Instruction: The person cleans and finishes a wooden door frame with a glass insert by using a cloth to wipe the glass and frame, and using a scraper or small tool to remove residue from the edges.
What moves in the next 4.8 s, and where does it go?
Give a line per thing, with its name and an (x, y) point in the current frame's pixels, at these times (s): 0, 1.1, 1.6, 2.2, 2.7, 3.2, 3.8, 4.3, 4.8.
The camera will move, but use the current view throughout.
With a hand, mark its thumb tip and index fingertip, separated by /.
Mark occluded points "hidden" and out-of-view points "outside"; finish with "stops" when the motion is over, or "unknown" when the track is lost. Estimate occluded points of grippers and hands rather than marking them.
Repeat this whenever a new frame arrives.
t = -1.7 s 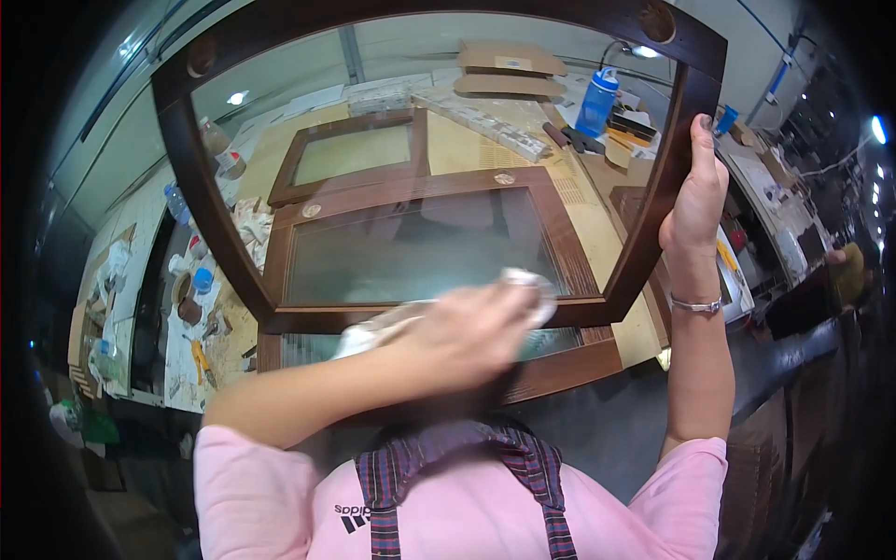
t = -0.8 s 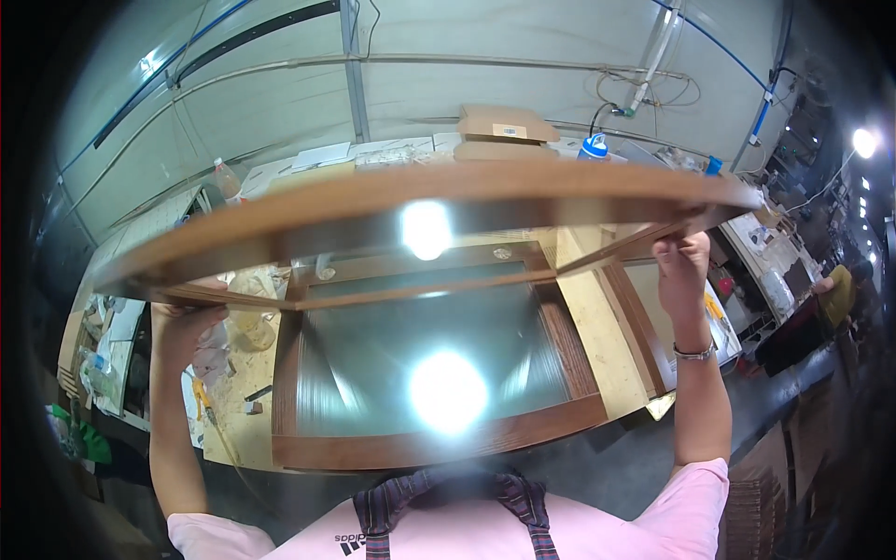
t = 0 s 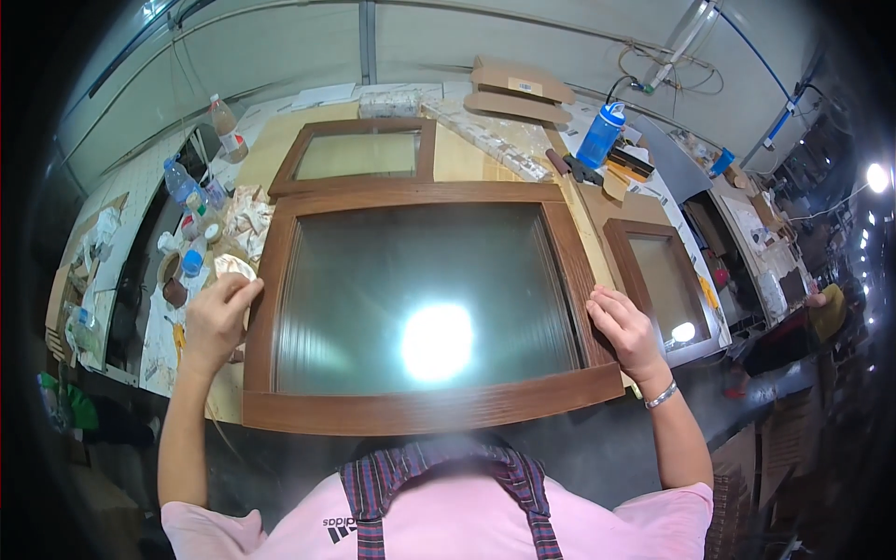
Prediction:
stained white wiping cloth: (232, 270) (477, 342) (491, 333) (500, 321) (593, 358) (600, 337) stops
dark flat scraper blade: (238, 343) (238, 343) (260, 336) (213, 267) (536, 308) (565, 309) hidden hidden hidden
left hand: (244, 299)/(257, 283) (192, 328)/(191, 321) (249, 335)/(252, 330) (208, 265)/(203, 267) (528, 327)/(527, 313) (563, 320)/(557, 320) (562, 313)/(557, 315) (560, 312)/(555, 310) (553, 308)/(546, 304)
right hand: (601, 320)/(593, 303) (512, 375)/(500, 327) (527, 360)/(521, 327) (519, 349)/(533, 339) (595, 390)/(607, 373) (607, 378)/(594, 367) (602, 375)/(588, 367) (602, 375)/(587, 368) (606, 380)/(589, 377)

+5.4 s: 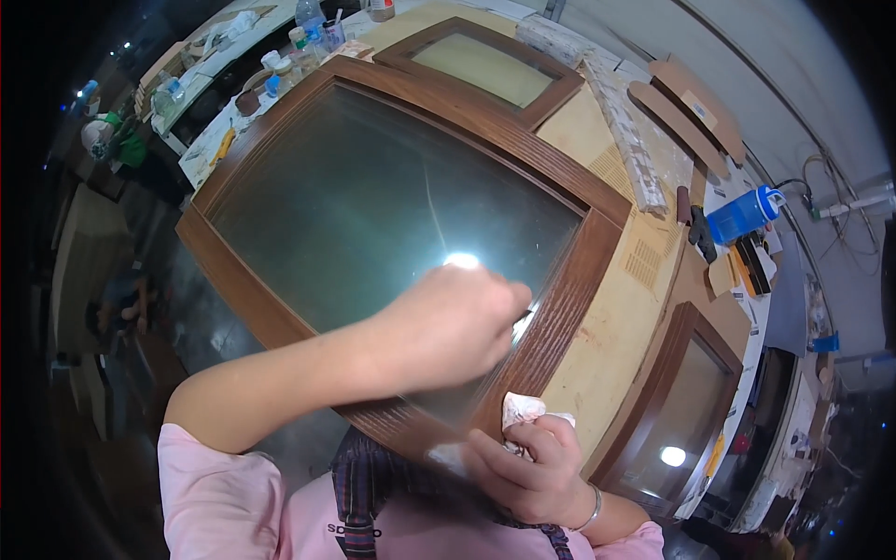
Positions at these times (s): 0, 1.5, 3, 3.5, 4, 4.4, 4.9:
stained white wiping cloth: (521, 420) (521, 420) (578, 520) (490, 426) (486, 427) (524, 508) (540, 526)
dark flat scraper blade: (524, 314) hidden (432, 227) hidden hidden hidden (453, 264)
left hand: (499, 316)/(496, 308) (519, 331)/(522, 318) (421, 240)/(434, 231) (536, 257)/(563, 267) (529, 270)/(529, 270) (483, 339)/(497, 348) (434, 273)/(441, 266)
right hand: (485, 463)/(474, 452) (485, 468)/(475, 457) (593, 505)/(603, 496) (484, 422)/(489, 419) (475, 421)/(482, 416) (547, 503)/(552, 494) (556, 524)/(566, 520)

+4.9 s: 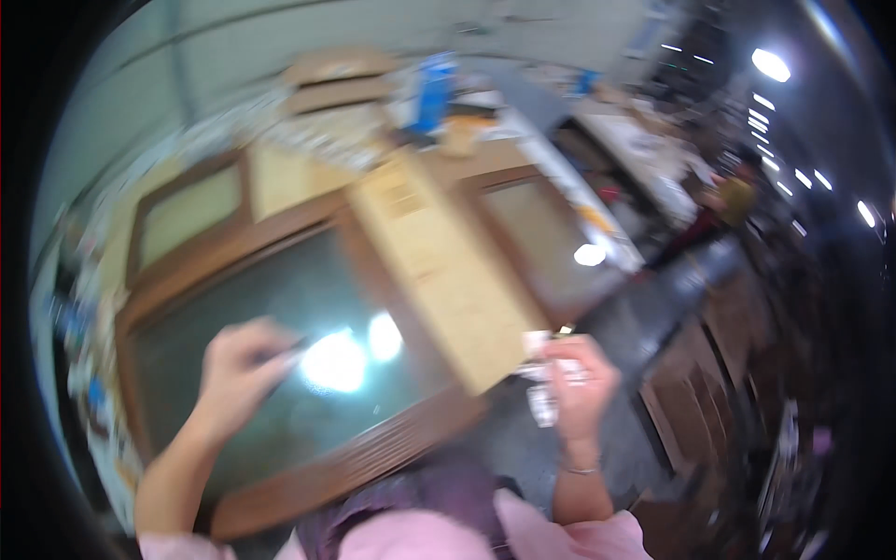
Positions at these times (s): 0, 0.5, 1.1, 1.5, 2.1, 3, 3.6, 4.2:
stained white wiping cloth: (543, 375) (484, 355) (395, 387) (397, 406) (401, 407) (407, 403) (395, 405) (318, 437)
dark flat scraper blade: (297, 346) (182, 397) hidden hidden (125, 352) (134, 461) (140, 462) (168, 471)
left hand: (296, 363)/(294, 355) (182, 412)/(178, 395) (206, 415)/(204, 405) (197, 339)/(189, 326) (126, 360)/(126, 361) (138, 472)/(132, 463) (135, 478)/(132, 465) (148, 454)/(147, 448)
right hand: (546, 362)/(546, 353) (477, 356)/(481, 351) (393, 414)/(396, 395) (392, 426)/(392, 402) (398, 425)/(399, 400) (411, 417)/(406, 395) (392, 406)/(380, 390) (320, 439)/(319, 435)

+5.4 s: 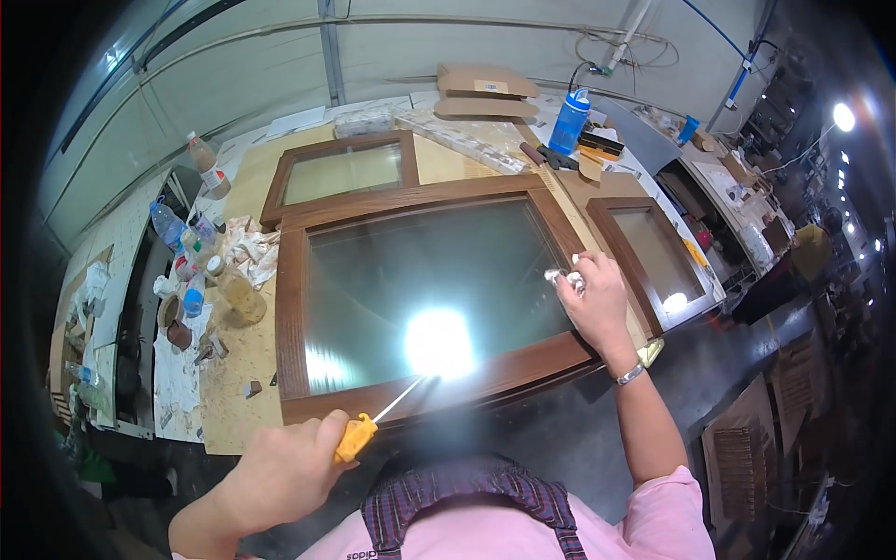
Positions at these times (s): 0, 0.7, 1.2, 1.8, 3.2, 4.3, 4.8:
stained white wiping cloth: (570, 277) (564, 276) (466, 319) (450, 319) (449, 302) (496, 306) (468, 296)
yellow air blow gun: (353, 437) (256, 436) (330, 479) hidden hidden (182, 390) hidden
left hand: (344, 468)/(343, 427) (262, 459)/(247, 431) (331, 503)/(315, 469) (242, 471)/(236, 430) (206, 378)/(202, 367) (187, 379)/(192, 396) (187, 354)/(183, 351)
right hand: (562, 278)/(576, 271) (559, 281)/(571, 272) (479, 326)/(479, 312) (446, 337)/(457, 333) (452, 341)/(462, 327) (500, 336)/(491, 308) (470, 324)/(468, 300)

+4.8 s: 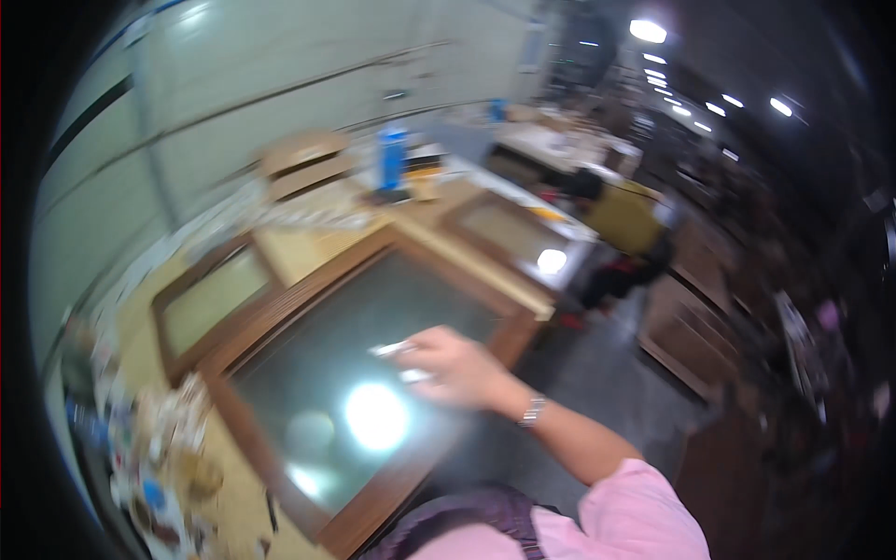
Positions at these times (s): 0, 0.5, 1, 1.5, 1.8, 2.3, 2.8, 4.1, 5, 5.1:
stained white wiping cloth: (402, 360) (321, 368) (278, 437) (354, 376) (375, 390) (371, 405) (389, 405) (349, 530) (333, 498) (354, 425)
left hand: (177, 546)/(171, 544) (188, 447)/(183, 428) (180, 421)/(177, 411) (356, 419)/(362, 396) (401, 422)/(412, 387) (260, 429)/(267, 412) (289, 378)/(291, 386) (303, 555)/(281, 513) (317, 511)/(293, 492) (346, 443)/(325, 403)
right hand: (418, 382)/(404, 363) (330, 384)/(315, 380) (353, 400)/(356, 400) (451, 325)/(458, 322) (450, 337)/(455, 328) (456, 341)/(464, 331) (446, 363)/(439, 348) (356, 494)/(355, 505) (468, 400)/(454, 379) (506, 326)/(503, 301)

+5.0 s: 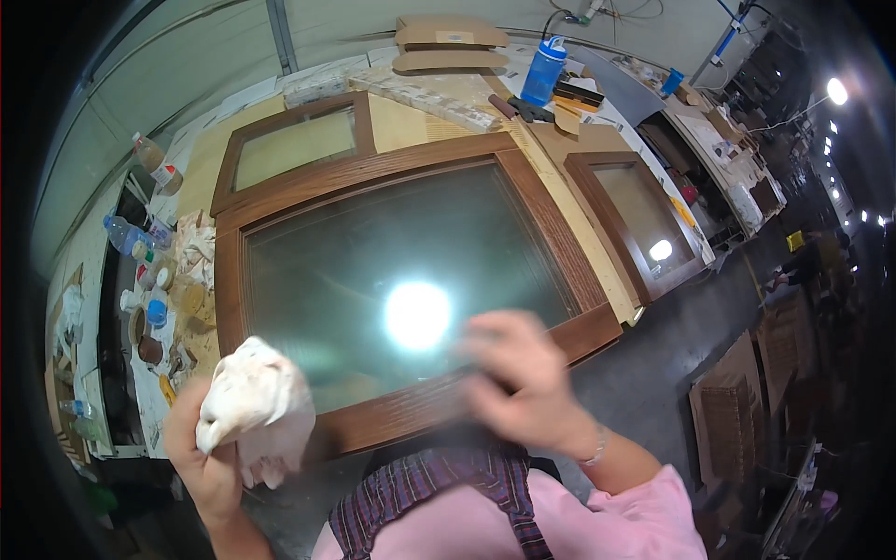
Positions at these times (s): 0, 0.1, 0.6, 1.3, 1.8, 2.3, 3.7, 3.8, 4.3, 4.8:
stained white wiping cloth: (259, 409) (307, 352) (406, 142) (429, 163) (326, 191) (196, 296) (265, 388) (275, 381) (270, 373) (270, 373)
small gray and brown sanding piece: hidden hidden hidden hidden hidden (231, 393) (231, 393) (231, 393) (232, 389) (217, 342)
left hand: (232, 415)/(225, 383) (287, 367)/(286, 313) (444, 156)/(467, 144) (445, 173)/(476, 160) (337, 205)/(368, 194) (179, 291)/(188, 274) (248, 379)/(253, 358) (257, 372)/(263, 354) (240, 391)/(227, 378) (217, 346)/(221, 340)
right hand: (474, 381)/(471, 348) (575, 314)/(588, 282) (598, 307)/(596, 289) (598, 310)/(599, 289) (601, 308)/(598, 290) (606, 307)/(605, 288) (677, 305)/(673, 313) (682, 301)/(680, 311) (689, 301)/(687, 311) (623, 245)/(630, 270)

